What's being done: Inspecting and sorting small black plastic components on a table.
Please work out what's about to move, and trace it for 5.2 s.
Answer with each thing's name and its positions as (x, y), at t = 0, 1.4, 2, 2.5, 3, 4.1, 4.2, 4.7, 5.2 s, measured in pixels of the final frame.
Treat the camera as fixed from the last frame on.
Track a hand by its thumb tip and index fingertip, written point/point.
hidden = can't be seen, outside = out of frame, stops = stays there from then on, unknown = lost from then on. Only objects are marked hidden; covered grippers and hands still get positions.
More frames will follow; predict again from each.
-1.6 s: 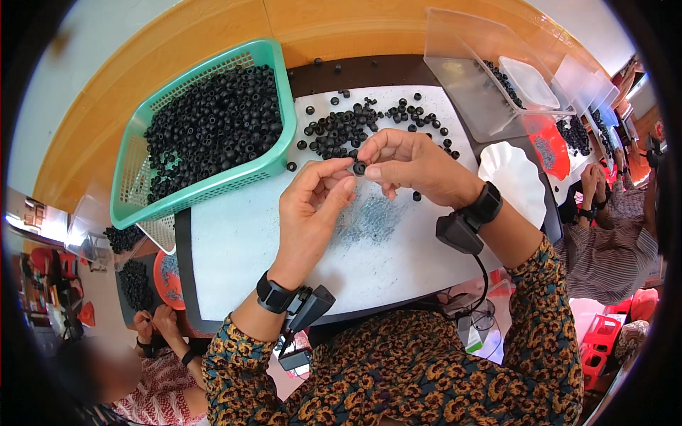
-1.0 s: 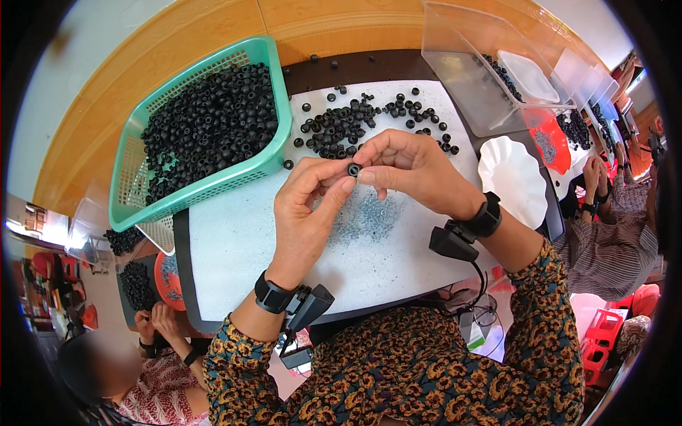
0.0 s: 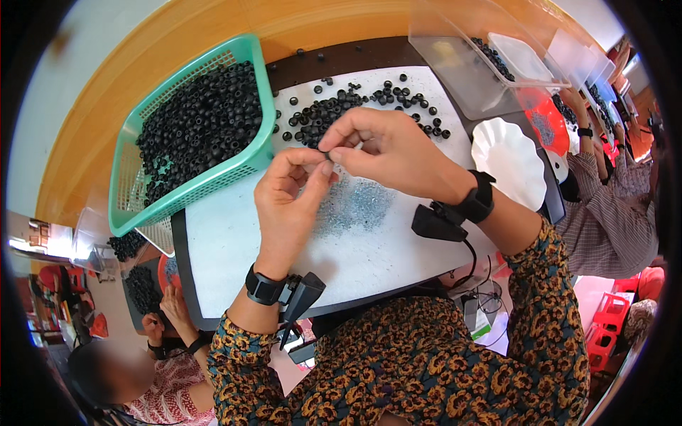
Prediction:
round black plastic bead: (327, 155) (302, 144) (310, 149) (339, 165) stops
left hand: (328, 168)/(325, 159) (305, 156)/(302, 133) (316, 160)/(311, 139) (341, 176)/(339, 158) (340, 172)/(338, 159) (332, 170)/(335, 155) stops
right hand: (340, 152)/(331, 147) (361, 149)/(358, 146) (362, 167)/(354, 162) (362, 165)/(360, 156) (354, 164)/(358, 157) (346, 176)/(338, 166) (349, 171)/(343, 159) (354, 160)/(347, 152) (361, 156)/(353, 146)

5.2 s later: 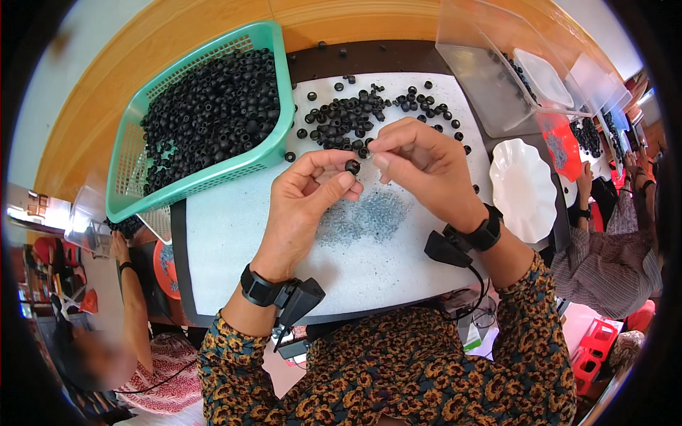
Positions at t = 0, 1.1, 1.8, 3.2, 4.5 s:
round black plastic bead: (353, 166) hidden (323, 150) (354, 170) (357, 169)
small black plastic insert: hidden hidden (393, 150) (365, 167) hidden
left hand: (348, 176)/(351, 158) (350, 178)/(355, 160) (317, 159)/(324, 142) (351, 182)/(356, 163) (356, 185)/(360, 161)
right hand: (381, 165)/(374, 153) (373, 180)/(360, 168) (403, 142)/(401, 141) (375, 169)/(372, 165) (376, 165)/(371, 161)

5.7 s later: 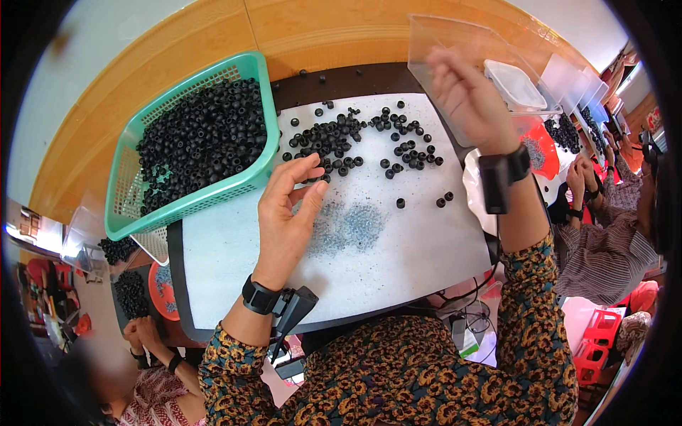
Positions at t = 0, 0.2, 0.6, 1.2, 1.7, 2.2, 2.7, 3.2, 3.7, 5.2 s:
round black plastic bead: hidden hidden (355, 135) (335, 180) (333, 181) (332, 181) (335, 177) (339, 183) (343, 174) (342, 172)
left hand: (323, 188)/(318, 158) (319, 189)/(314, 160) (324, 188)/(323, 165) (335, 195)/(332, 173) (327, 189)/(333, 175) (323, 186)/(333, 170) (329, 190)/(329, 179) (331, 190)/(325, 187) (331, 193)/(326, 180) (331, 194)/(325, 190)
right hand: (459, 56)/(436, 56) (376, 109)/(373, 114) (357, 140)/(358, 130) (347, 179)/(344, 177) (348, 182)/(341, 178) (344, 191)/(339, 175) (345, 187)/(338, 171) (349, 188)/(336, 174) (359, 171)/(340, 164) (352, 178)/(345, 166)

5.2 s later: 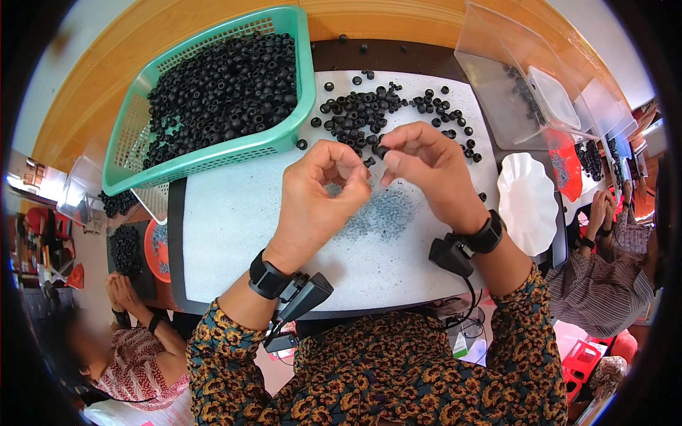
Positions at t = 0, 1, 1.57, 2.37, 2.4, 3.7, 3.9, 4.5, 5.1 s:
round black plastic bead: (382, 151) (372, 163) (344, 140) (355, 153) (356, 153) (383, 182) (380, 182) (344, 142) (347, 146)
left hand: (365, 173)/(359, 167) (370, 176)/(373, 153) (343, 150)/(341, 130) (355, 161)/(355, 143) (355, 162)/(355, 142) (378, 192)/(384, 175) (377, 192)/(384, 175) (341, 150)/(346, 133) (343, 153)/(346, 136)
right hand: (392, 160)/(385, 144) (389, 160)/(373, 161) (396, 162)/(396, 159) (425, 209)/(425, 206) (424, 208)/(424, 205) (397, 184)/(394, 176) (395, 181)/(393, 174) (428, 135)/(428, 137) (440, 156)/(438, 152)

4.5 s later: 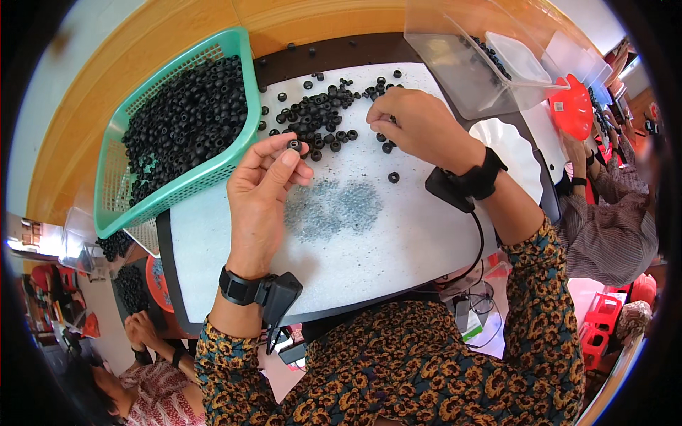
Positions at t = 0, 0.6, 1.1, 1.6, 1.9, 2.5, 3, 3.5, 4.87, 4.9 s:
round black plastic bead: (294, 146) (298, 149) (304, 152) (315, 145) (316, 138) (320, 121) (331, 143) (324, 142) (334, 153) (334, 153)
small black plastic insert: hidden hidden hidden (331, 160) (336, 146) (345, 119) (346, 129) (335, 127) hidden hidden
left hand: (291, 154)/(295, 137) (294, 157)/(296, 140) (300, 158)/(303, 141) (318, 155)/(314, 138) (318, 150)/(314, 132) (322, 129)/(320, 117) (330, 156)/(328, 135) (325, 152)/(322, 131) (329, 159)/(335, 142) (329, 159)/(335, 142)
right hand: (382, 121)/(383, 123) (401, 139)/(399, 136) (395, 136)/(402, 129) (347, 160)/(345, 167) (331, 153)/(339, 165) (355, 127)/(355, 127) (353, 134)/(353, 140) (346, 136)/(347, 130) (357, 140)/(349, 133) (357, 140)/(349, 133)

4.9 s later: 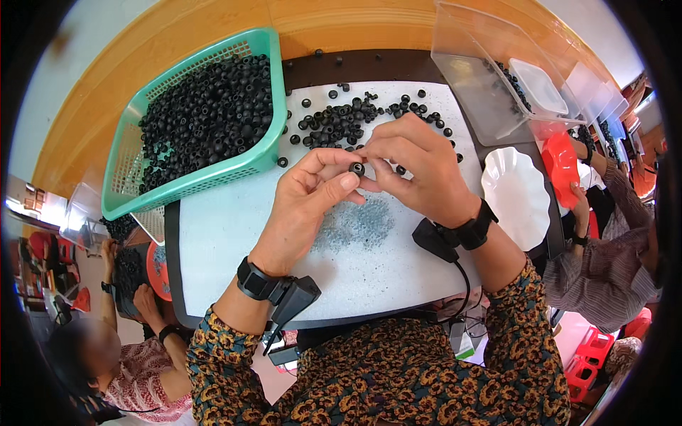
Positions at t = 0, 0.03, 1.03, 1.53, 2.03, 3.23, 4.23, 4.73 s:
round black plastic bead: (357, 168) (356, 169) (356, 164) (357, 170) (363, 182) hidden hidden hidden
round black plastic bead: hidden hidden hidden hidden hidden (371, 148) (354, 160) (348, 157)
left hand: (351, 174)/(359, 158) (351, 173)/(358, 157) (352, 171)/(358, 157) (353, 181)/(360, 162) (360, 194)/(373, 167) (313, 150)/(321, 138) (350, 176)/(349, 157) (342, 167)/(343, 151)
right hand: (379, 158)/(374, 150) (379, 158)/(374, 151) (373, 167)/(367, 155) (372, 166)/(366, 170) (371, 179)/(358, 188) (379, 156)/(378, 144) (365, 165)/(355, 155) (363, 164)/(352, 153)

